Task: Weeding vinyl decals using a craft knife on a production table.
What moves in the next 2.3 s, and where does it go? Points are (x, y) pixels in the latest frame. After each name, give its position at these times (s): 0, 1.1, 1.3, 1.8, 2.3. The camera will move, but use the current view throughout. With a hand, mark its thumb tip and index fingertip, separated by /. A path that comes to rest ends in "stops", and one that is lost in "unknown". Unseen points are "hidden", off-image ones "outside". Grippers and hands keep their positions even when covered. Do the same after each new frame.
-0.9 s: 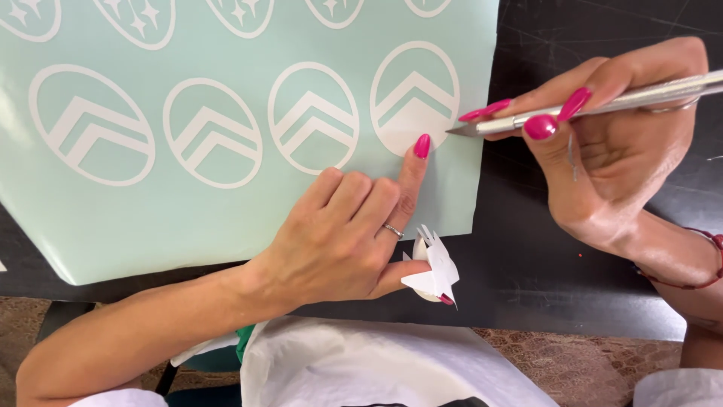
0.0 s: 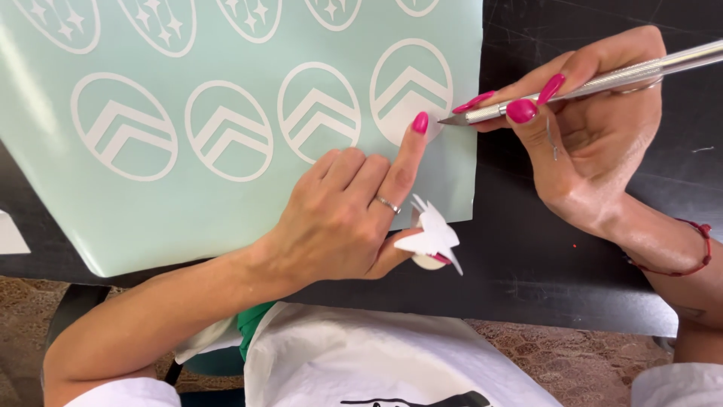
silver craft knife: (587, 85) (595, 93) (623, 108) (537, 319) (382, 277)
wad of white vinyl scraps: (430, 237) (402, 187) (345, 153) outside outside
left hand: (440, 236)/(424, 127) (410, 160)/(402, 128) (336, 129)/(333, 132) outside outside
right hand: (520, 101)/(573, 78) (527, 116)/(569, 93) (578, 126)/(612, 104) (505, 322)/(486, 292) (336, 255)/(351, 268)

